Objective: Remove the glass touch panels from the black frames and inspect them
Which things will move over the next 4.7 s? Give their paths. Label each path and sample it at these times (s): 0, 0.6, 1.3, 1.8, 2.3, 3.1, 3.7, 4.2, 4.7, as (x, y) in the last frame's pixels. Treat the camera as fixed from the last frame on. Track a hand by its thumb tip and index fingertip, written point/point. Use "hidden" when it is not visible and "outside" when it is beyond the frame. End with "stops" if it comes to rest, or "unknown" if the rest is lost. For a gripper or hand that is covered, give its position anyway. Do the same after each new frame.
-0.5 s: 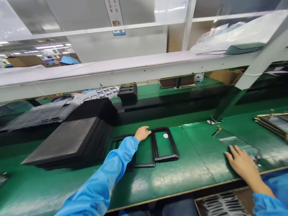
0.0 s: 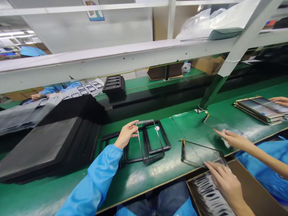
glass touch panel: (203, 156) (166, 188) (164, 189) (164, 187) (163, 185) (155, 179) (154, 179) (154, 187) (154, 193)
black plastic frame: (150, 142) (152, 169) (154, 168) (155, 170) (158, 174) (162, 178) (162, 179) (163, 189) (160, 197)
left hand: (140, 127)/(139, 122) (135, 164)/(137, 152) (136, 168)/(137, 156) (137, 168)/(138, 156) (139, 170)/(140, 157) (138, 167)/(138, 153) (138, 166)/(136, 153) (143, 171)/(144, 159) (141, 176)/(143, 165)
right hand: (213, 172)/(203, 164) (175, 174)/(174, 160) (173, 174)/(173, 159) (172, 174)/(173, 159) (173, 174)/(174, 159) (170, 175)/(171, 160) (169, 176)/(170, 159) (172, 167)/(172, 153) (168, 164)/(165, 163)

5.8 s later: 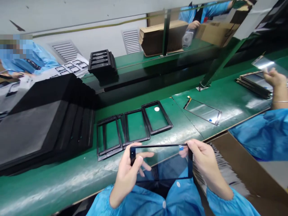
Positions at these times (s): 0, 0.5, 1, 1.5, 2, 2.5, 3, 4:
glass touch panel: (161, 163) (162, 167) (155, 174) (160, 173) (161, 169) (163, 162) (162, 168) (163, 146)
black plastic frame: (161, 163) (162, 167) (155, 174) (160, 173) (161, 169) (163, 162) (162, 168) (163, 146)
left hand: (142, 152)/(138, 145) (152, 154)/(154, 144) (159, 158)/(165, 154) (147, 150)/(151, 144) (154, 161)/(154, 143) (144, 152)/(140, 143) (152, 154)/(157, 150) (151, 159)/(152, 140)
right hand: (185, 139)/(183, 151) (182, 148)/(180, 146) (168, 154)/(165, 148) (174, 139)/(167, 144) (164, 147)/(161, 152) (188, 138)/(179, 136) (180, 147)/(178, 146) (168, 145)/(172, 128)

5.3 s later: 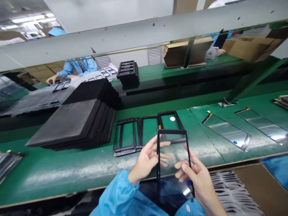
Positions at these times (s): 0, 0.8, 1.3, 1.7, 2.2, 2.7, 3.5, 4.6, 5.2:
glass touch panel: (175, 166) (186, 159) (183, 162) (181, 165) (170, 178) (168, 181) (65, 121) stops
black plastic frame: (175, 166) (186, 159) (183, 162) (181, 165) (170, 178) (168, 181) (65, 121) stops
glass touch panel: (226, 131) (226, 131) (226, 131) (226, 131) (226, 131) (226, 131) (226, 131) (230, 159) (186, 178)
black plastic frame: (150, 131) (150, 131) (150, 131) (150, 131) (150, 131) (150, 131) (150, 131) (150, 133) (163, 155)
left hand: (164, 154)/(162, 135) (153, 153)/(158, 153) (160, 154)/(163, 142) (165, 153)/(171, 150) (158, 156)/(162, 151) (156, 156)/(158, 151) (23, 121)/(26, 120) (162, 111)/(160, 110) (153, 147)/(152, 134)
right hand: (183, 161)/(186, 145) (184, 167)/(184, 160) (179, 171)/(179, 164) (174, 171)/(174, 165) (185, 156)/(183, 144) (182, 157)/(179, 145) (177, 149)/(176, 145) (227, 169)/(218, 160) (189, 168)/(191, 151)

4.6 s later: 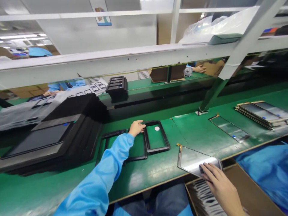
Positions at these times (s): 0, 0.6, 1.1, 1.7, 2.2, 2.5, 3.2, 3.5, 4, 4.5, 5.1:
glass touch panel: (199, 162) (147, 180) (130, 184) (118, 179) (125, 174) (127, 172) (134, 176) (134, 174) (134, 168) (137, 170) (129, 170)
black plastic frame: (136, 145) (140, 166) (137, 166) (144, 177) (145, 178) (146, 177) (147, 189) (147, 184) (145, 174) (145, 176) (139, 176)
left hand: (146, 123)/(145, 122) (132, 158)/(132, 145) (128, 163)/(129, 151) (130, 164)/(132, 153) (132, 161)/(134, 149) (133, 160)/(134, 149) (136, 173)/(138, 163) (145, 178)/(148, 161) (131, 166)/(133, 157) (130, 167)/(128, 156) (147, 167)/(151, 166)
right hand: (205, 174)/(198, 166) (167, 176)/(170, 159) (160, 179)/(164, 161) (160, 177)/(167, 160) (159, 177)/(166, 159) (161, 178)/(166, 160) (164, 159)/(160, 159) (153, 163)/(152, 157) (171, 155)/(168, 161) (171, 157)/(168, 158) (163, 166)/(161, 162)

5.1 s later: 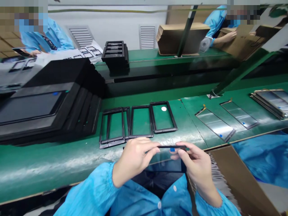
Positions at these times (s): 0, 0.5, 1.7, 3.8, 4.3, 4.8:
glass touch panel: (158, 160) (155, 171) (164, 156) (44, 82) stops
black plastic frame: (158, 160) (155, 171) (165, 156) (44, 82) stops
glass touch panel: (215, 124) (215, 124) (215, 124) (215, 124) (211, 135) (223, 149)
black plastic frame: (140, 121) (140, 121) (140, 121) (140, 121) (142, 123) (164, 118)
left hand: (159, 148)/(163, 147) (150, 145)/(156, 142) (145, 149)/(144, 137) (87, 85)/(88, 81) (152, 105)/(150, 102) (153, 105)/(151, 97)
right hand: (177, 147)/(174, 144) (177, 140)/(169, 138) (189, 142)/(184, 134) (177, 136)/(173, 133) (200, 146)/(200, 137) (217, 150)/(221, 140)

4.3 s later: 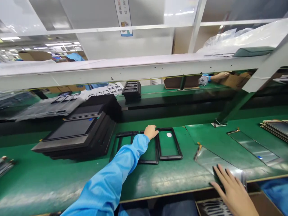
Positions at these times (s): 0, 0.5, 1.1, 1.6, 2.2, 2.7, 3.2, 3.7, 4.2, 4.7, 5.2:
glass touch panel: (219, 166) (225, 179) (167, 184) (159, 176) (159, 176) (159, 174) (159, 180) (163, 180) (160, 178) (165, 173) (165, 176)
black plastic frame: (149, 148) (168, 143) (160, 165) (165, 180) (165, 181) (165, 180) (164, 194) (164, 198) (162, 189) (162, 187) (165, 190)
left hand: (159, 130)/(157, 128) (159, 130)/(157, 124) (146, 160)/(147, 149) (148, 165)/(148, 151) (149, 164)/(148, 150) (150, 163)/(148, 149) (149, 170)/(150, 160) (148, 172)/(149, 162) (152, 168)/(155, 160) (147, 165)/(146, 161) (152, 168)/(153, 156)
right hand: (212, 181)/(211, 169) (225, 183)/(230, 173) (177, 177)/(179, 162) (175, 180)/(179, 164) (174, 181)/(178, 164) (174, 181)/(178, 163) (181, 164)/(177, 158) (179, 165)/(178, 165) (177, 169)/(174, 175) (189, 165)/(184, 172) (185, 172)/(183, 171)

